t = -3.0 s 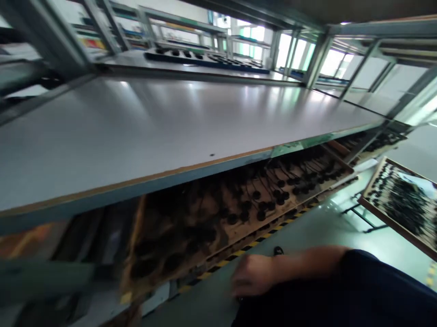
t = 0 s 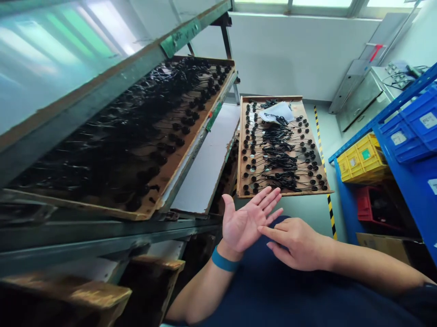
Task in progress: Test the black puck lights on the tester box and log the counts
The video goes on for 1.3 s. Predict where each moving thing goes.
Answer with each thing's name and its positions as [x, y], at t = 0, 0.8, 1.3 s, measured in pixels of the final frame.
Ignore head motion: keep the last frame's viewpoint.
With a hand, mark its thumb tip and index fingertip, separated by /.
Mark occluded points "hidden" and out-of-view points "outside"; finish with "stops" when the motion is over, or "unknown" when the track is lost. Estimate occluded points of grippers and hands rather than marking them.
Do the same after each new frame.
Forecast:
right hand: [272, 243]/[259, 232] [271, 247]/[260, 237] [276, 238]/[265, 225]

